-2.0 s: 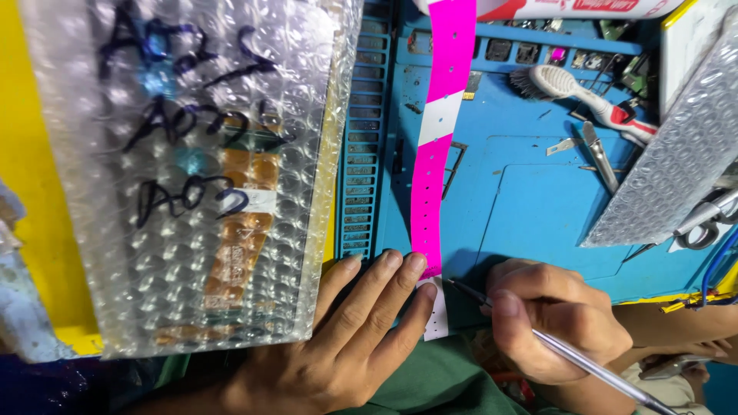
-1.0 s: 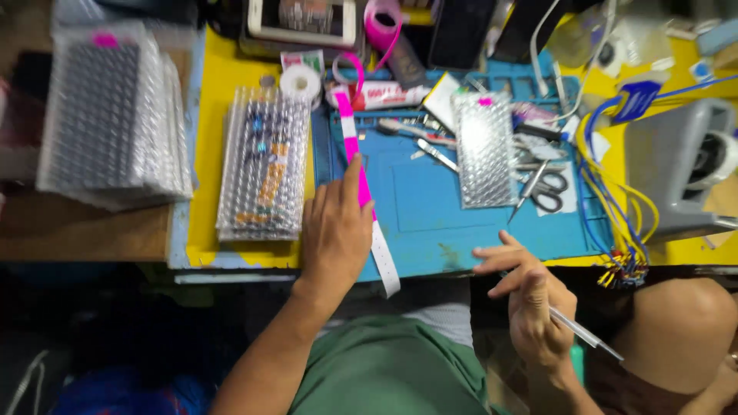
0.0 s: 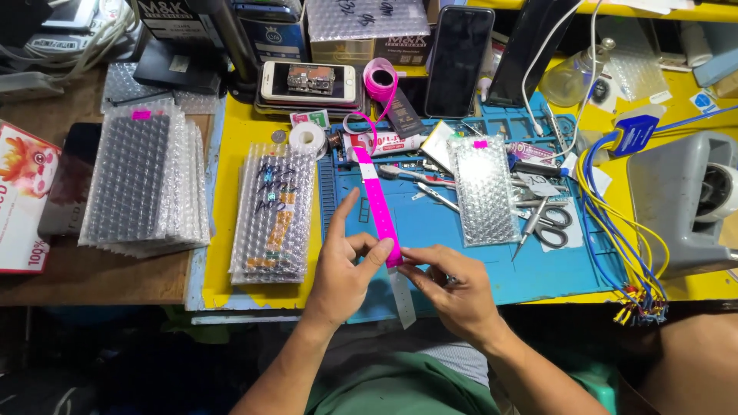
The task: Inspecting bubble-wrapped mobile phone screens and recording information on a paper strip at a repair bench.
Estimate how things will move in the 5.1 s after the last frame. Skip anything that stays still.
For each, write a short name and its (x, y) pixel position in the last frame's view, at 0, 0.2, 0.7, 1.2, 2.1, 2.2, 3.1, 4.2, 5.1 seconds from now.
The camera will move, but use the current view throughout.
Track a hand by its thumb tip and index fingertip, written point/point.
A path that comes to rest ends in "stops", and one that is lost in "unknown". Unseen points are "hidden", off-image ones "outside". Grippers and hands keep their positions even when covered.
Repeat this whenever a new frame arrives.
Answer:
clear ballpoint pen: (451, 280) (445, 285) (485, 298) (501, 295) (514, 268) (515, 265) (457, 222) (456, 243) (475, 295)
pink and white label strip: (381, 217) (378, 217) (364, 215) (386, 269) stops
bubble-wrapped screen marked A02s/A03: (274, 214) (274, 214) (274, 214) (273, 198) (364, 211) (369, 215) (371, 220) (385, 219) (392, 252)
small pink sticker: hidden hidden (425, 277) (443, 277) (448, 258) (444, 254) (382, 200) (393, 212) (375, 211)
left hand: (388, 245)/(355, 191) (390, 245)/(360, 190) (356, 226)/(348, 202) (302, 205)/(280, 177) (350, 219)/(342, 203) (358, 223)/(352, 206) (370, 210)/(380, 193) (387, 219)/(384, 204) (394, 212)/(390, 206)
right hand: (399, 268)/(397, 253) (401, 268)/(396, 255) (435, 284)/(433, 281) (452, 286)/(452, 275) (449, 266)/(453, 254) (448, 261)/(452, 249) (395, 202)/(404, 167) (401, 211)/(428, 176) (432, 284)/(433, 265)

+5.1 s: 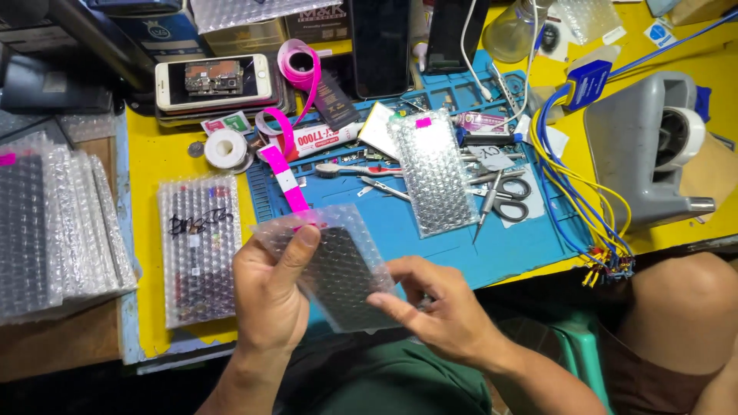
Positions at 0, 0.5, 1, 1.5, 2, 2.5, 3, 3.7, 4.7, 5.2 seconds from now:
clear ballpoint pen: (424, 303) (465, 257) (495, 222) (378, 255) (344, 229) (332, 220) (363, 262) (347, 273) stops
pink and white label strip: (295, 198) (276, 247) (291, 235) (300, 227) (302, 219) (282, 219) (299, 232) (292, 225) stops
bubble-wrapped screen marked A02s/A03: (332, 267) (468, 151) (443, 166) stops
small pink sticker: (307, 226) (445, 98) (421, 108) (421, 108) (421, 108) (421, 108) (421, 108) hidden hidden hidden
left hand: (316, 233)/(314, 224) (326, 308)/(323, 297) (335, 333)/(322, 293) (330, 324)/(322, 286) (337, 315)/(323, 270) (333, 312)/(317, 269) (331, 307)/(317, 272) (307, 288)/(308, 268) (301, 285)/(313, 269) (296, 279)/(310, 266)
right hand: (377, 299)/(377, 276) (492, 159)/(495, 166) (500, 199)/(471, 215) (369, 243)/(353, 251) (328, 221)/(321, 228) (308, 213)/(303, 227) (333, 268)/(338, 259) (322, 266)/(344, 269) (325, 267)/(346, 268) (328, 267)/(348, 267)

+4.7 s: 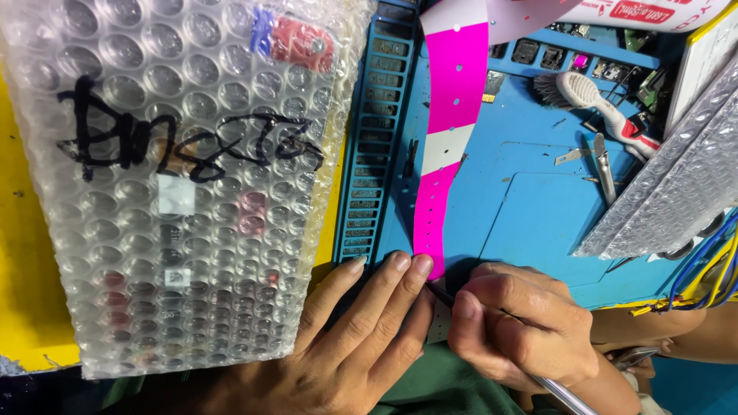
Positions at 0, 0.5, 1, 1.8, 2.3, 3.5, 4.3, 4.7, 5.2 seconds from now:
clear ballpoint pen: (536, 375) (538, 377) (539, 377) (542, 377) (553, 373) (554, 374) (550, 355) (539, 383) (537, 381)
right hand: (454, 297)/(513, 338) (458, 296)/(517, 337) (457, 296)/(516, 337) (462, 293)/(520, 337) (473, 289)/(529, 337) (473, 288)/(530, 335) (486, 289)/(540, 336) (459, 301)/(512, 341) (461, 299)/(518, 342)

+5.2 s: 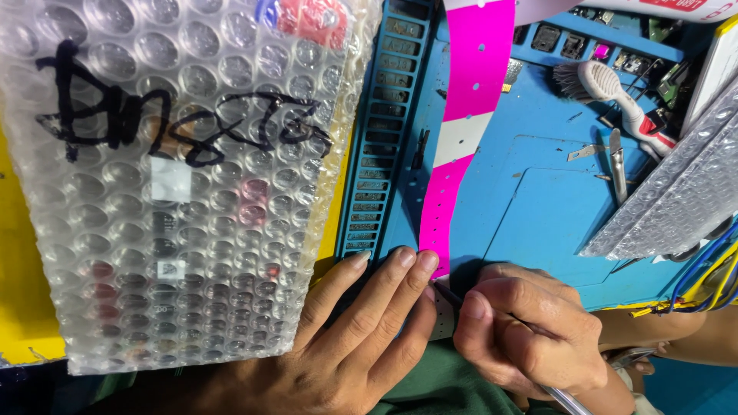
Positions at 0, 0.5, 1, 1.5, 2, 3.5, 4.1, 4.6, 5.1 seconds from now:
clear ballpoint pen: (544, 386) (553, 381) (550, 380) (555, 382) (646, 363) outside outside outside outside
pink and white label strip: (439, 198) (437, 198) (437, 199) (437, 200) (434, 194) (557, 361) outside outside outside
bubble-wrapped screen with black scrawl and red sticker: (190, 175) (190, 175) (190, 175) (190, 175) (190, 175) (190, 175) (190, 175) (186, 103) hidden
small pink sticker: hidden hidden hidden hidden hidden hidden (541, 408) (560, 385) (583, 383)
left hand: (417, 340)/(430, 291) (418, 340)/(429, 290) (418, 340)/(429, 289) (420, 337)/(430, 287) (438, 351)/(439, 295) outside/(595, 313) outside unknown
right hand: (467, 299)/(525, 346) (474, 297)/(529, 341) (478, 295)/(530, 341) (483, 292)/(534, 341) (581, 327)/(581, 342) (519, 413)/(543, 403) outside (574, 396)/(579, 389) (603, 393)/(606, 389)

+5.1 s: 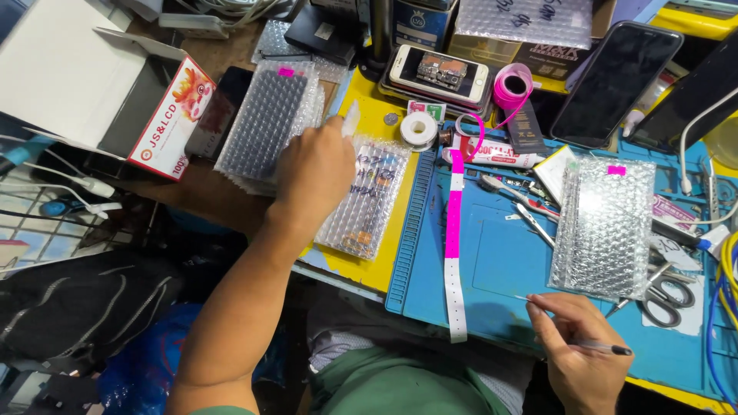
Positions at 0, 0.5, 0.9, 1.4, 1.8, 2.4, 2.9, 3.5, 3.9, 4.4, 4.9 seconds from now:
clear ballpoint pen: (590, 345) (627, 349) (608, 311) (570, 254) (565, 252) (558, 257) (561, 257) (563, 273) (663, 290) (661, 288) (659, 286)
bubble-wrapped screen with black scrawl and red sticker: (348, 122) (445, 196) (476, 225) (470, 222) (474, 217) (477, 212) (484, 215) (492, 234) (563, 245) (640, 215) (613, 218)
small pink sticker: (520, 297) (551, 287) (534, 260) (489, 209) (486, 205) (490, 205) (493, 211) (495, 208) (566, 201) (641, 161) (637, 163)
left hand: (346, 142)/(342, 127) (438, 190)/(449, 178) (467, 217)/(479, 201) (467, 214)/(480, 195) (469, 212)/(479, 196) (477, 213)/(478, 197) (482, 220)/(483, 204) (502, 214)/(496, 204) (516, 246)/(500, 198) (445, 297)/(445, 292) (442, 308)/(450, 276)
right hand: (534, 306)/(534, 301) (560, 298)/(565, 290) (530, 265)/(539, 257) (499, 218)/(518, 191) (494, 213)/(526, 180) (494, 211)/(528, 185) (497, 214)/(540, 188) (500, 258)/(509, 256) (587, 266)/(596, 258) (661, 223)/(680, 219) (687, 274)/(624, 280)

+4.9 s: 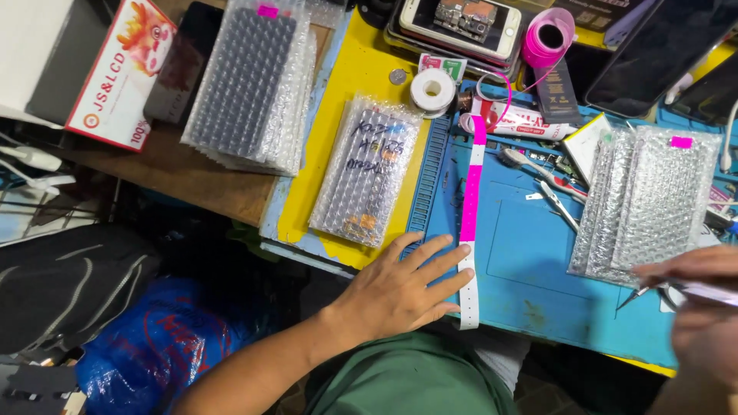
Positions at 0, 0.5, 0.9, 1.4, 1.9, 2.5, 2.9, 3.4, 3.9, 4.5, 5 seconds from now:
clear ballpoint pen: (703, 293) (562, 293) (550, 289) (521, 219) (513, 231) (522, 282) (511, 282) stops
pink and white label strip: (470, 207) (460, 218) (460, 218) (464, 210) (457, 221) (462, 232) stops
left hand: (455, 308)/(466, 275) (449, 300)/(455, 265) (457, 288)/(460, 260) (455, 277)/(462, 258) (458, 279)/(459, 250) (455, 276)/(458, 252) (447, 259)/(451, 248) stops
right hand: outside/(658, 280) (515, 271)/(517, 267) (496, 271)/(512, 267) (475, 209)/(488, 203) (463, 222)/(474, 218) (476, 259)/(496, 272) (471, 258)/(497, 274) (470, 256)/(497, 274) (470, 256)/(498, 274) (472, 254)/(500, 273) (478, 257)/(504, 275)

